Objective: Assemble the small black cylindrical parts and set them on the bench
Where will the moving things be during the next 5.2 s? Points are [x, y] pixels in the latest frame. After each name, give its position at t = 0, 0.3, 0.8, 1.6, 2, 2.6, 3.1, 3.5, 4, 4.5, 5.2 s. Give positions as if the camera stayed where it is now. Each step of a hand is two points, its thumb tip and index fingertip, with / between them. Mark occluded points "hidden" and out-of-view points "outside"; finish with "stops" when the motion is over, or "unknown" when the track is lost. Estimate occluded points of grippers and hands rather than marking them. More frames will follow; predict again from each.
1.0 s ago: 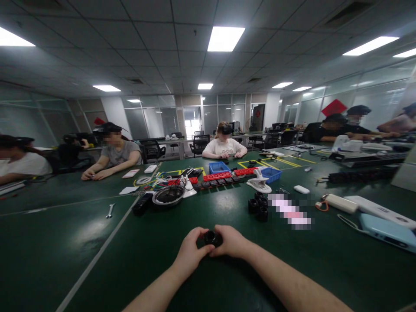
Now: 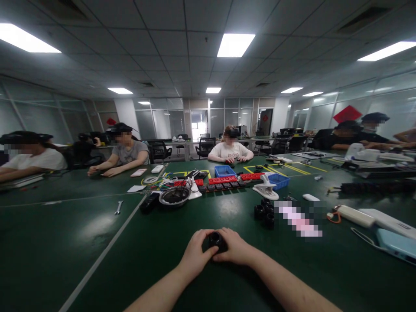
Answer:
left hand: [215, 248]/[215, 232] [216, 249]/[217, 231] [215, 250]/[217, 231] [216, 251]/[217, 234] [218, 255]/[218, 238] [215, 250]/[217, 234] [215, 248]/[214, 235] [215, 249]/[214, 239] [212, 252]/[206, 230] [216, 252]/[211, 244] [218, 261]/[218, 246]
right hand: [215, 260]/[214, 239] [217, 258]/[223, 244] [222, 257]/[220, 246] [220, 257]/[220, 243] [221, 262]/[219, 248] [226, 259]/[217, 245] [213, 260]/[221, 246] [222, 260]/[216, 245] [220, 245]/[221, 226] [212, 249]/[215, 235] [219, 254]/[211, 238]

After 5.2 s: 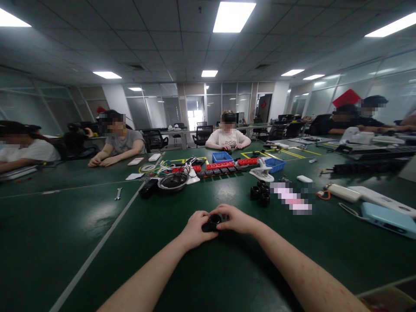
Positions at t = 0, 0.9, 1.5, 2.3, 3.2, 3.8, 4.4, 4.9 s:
left hand: [217, 234]/[216, 222] [220, 240]/[215, 219] [217, 241]/[216, 220] [219, 228]/[214, 216] [217, 230]/[218, 216] [216, 227]/[214, 215] [218, 227]/[213, 213] [216, 223]/[212, 216]
right hand: [218, 228]/[210, 215] [215, 231]/[213, 210] [221, 229]/[212, 212] [215, 237]/[220, 224] [223, 235]/[219, 226] [217, 238]/[215, 218] [215, 239]/[214, 216] [213, 234]/[220, 225]

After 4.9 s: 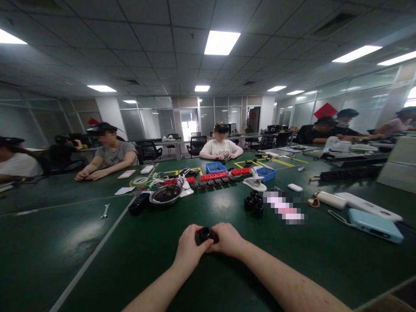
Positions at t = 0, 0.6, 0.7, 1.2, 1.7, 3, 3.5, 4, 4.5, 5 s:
right hand: [207, 252]/[214, 241] [211, 255]/[212, 238] [207, 252]/[214, 237] [213, 254]/[212, 238] [217, 252]/[212, 240] [217, 250]/[213, 239] [211, 251]/[207, 233] [204, 244]/[212, 234] [212, 250]/[213, 235] [214, 248]/[211, 236]

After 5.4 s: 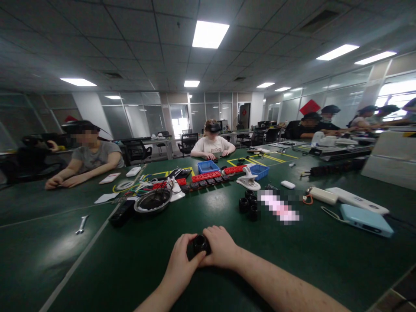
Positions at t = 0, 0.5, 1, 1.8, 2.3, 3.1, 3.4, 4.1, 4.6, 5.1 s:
left hand: [201, 250]/[198, 238] [202, 253]/[199, 242] [204, 259]/[204, 246] [204, 259]/[203, 248] [203, 258]/[204, 241] [201, 257]/[203, 239] [203, 258]/[200, 246] [202, 255]/[197, 244] [204, 260]/[202, 245] [202, 259]/[203, 240]
right hand: [198, 264]/[204, 242] [200, 262]/[207, 245] [207, 271]/[207, 250] [203, 272]/[207, 249] [212, 265]/[205, 252] [212, 264]/[204, 251] [201, 269]/[206, 248] [199, 262]/[206, 249] [205, 271]/[206, 251] [211, 265]/[205, 253]

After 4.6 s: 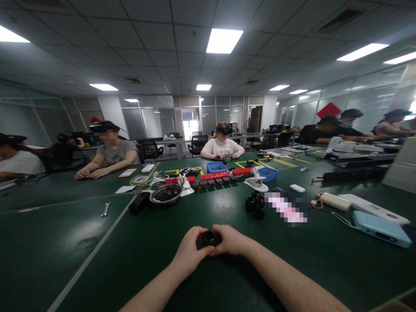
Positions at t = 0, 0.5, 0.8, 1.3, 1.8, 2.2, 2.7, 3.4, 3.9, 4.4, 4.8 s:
right hand: [211, 256]/[213, 240] [216, 252]/[212, 242] [208, 254]/[215, 239] [217, 255]/[214, 243] [213, 258]/[209, 238] [211, 254]/[216, 241] [219, 256]/[211, 240] [219, 252]/[214, 242] [206, 255]/[211, 234] [209, 252]/[214, 240] [213, 252]/[209, 236]

